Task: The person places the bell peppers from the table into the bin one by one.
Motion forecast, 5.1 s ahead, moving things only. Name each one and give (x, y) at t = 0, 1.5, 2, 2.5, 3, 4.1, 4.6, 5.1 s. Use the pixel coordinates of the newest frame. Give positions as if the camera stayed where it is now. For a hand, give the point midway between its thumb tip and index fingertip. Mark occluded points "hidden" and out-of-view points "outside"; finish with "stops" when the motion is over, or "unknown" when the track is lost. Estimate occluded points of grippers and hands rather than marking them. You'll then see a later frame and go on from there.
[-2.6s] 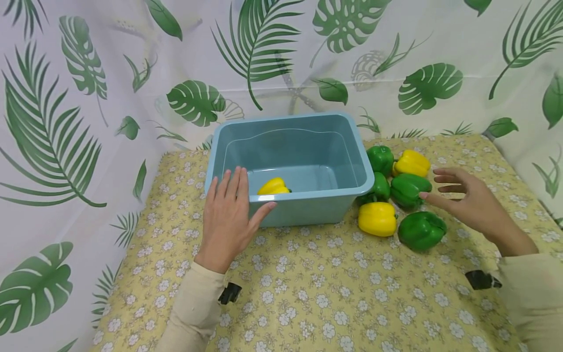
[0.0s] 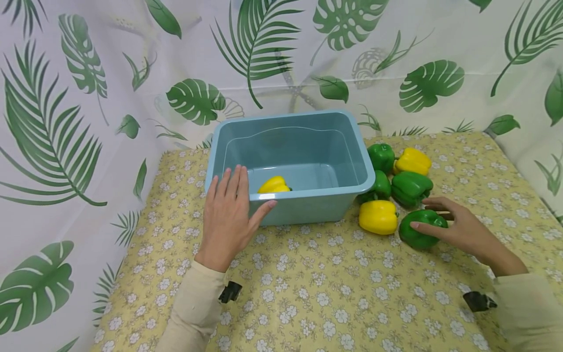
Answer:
green bell pepper: (422, 229) (423, 228) (423, 227) (424, 227) (424, 228) (424, 227) (428, 221) (432, 214)

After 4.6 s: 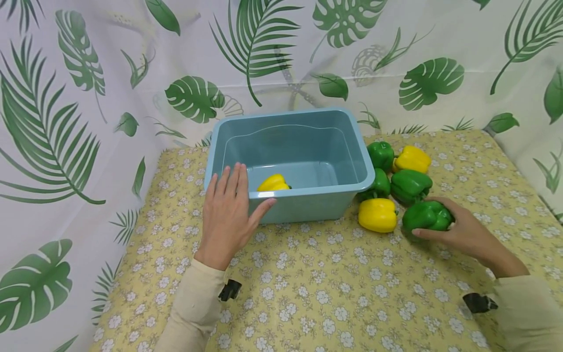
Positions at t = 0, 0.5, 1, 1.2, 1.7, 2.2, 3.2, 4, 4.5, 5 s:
green bell pepper: (428, 219) (431, 212) (435, 205) (437, 199) (436, 192) (435, 180) (426, 158) (417, 146) (410, 142) (400, 138)
right hand: (417, 210) (421, 205) (425, 199) (426, 194) (426, 188) (425, 176) (416, 157) (408, 147) (401, 142) (393, 138)

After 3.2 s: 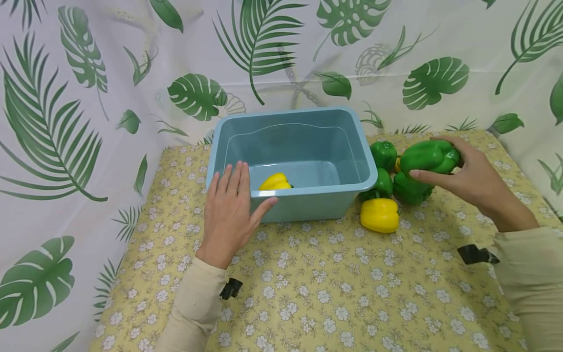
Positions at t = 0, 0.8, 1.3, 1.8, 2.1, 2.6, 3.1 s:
green bell pepper: (429, 158) (421, 146) (413, 142) (404, 138) (400, 137) (389, 135) (381, 135)
right hand: (420, 157) (411, 148) (404, 142) (397, 138) (393, 136) (384, 135) (376, 136)

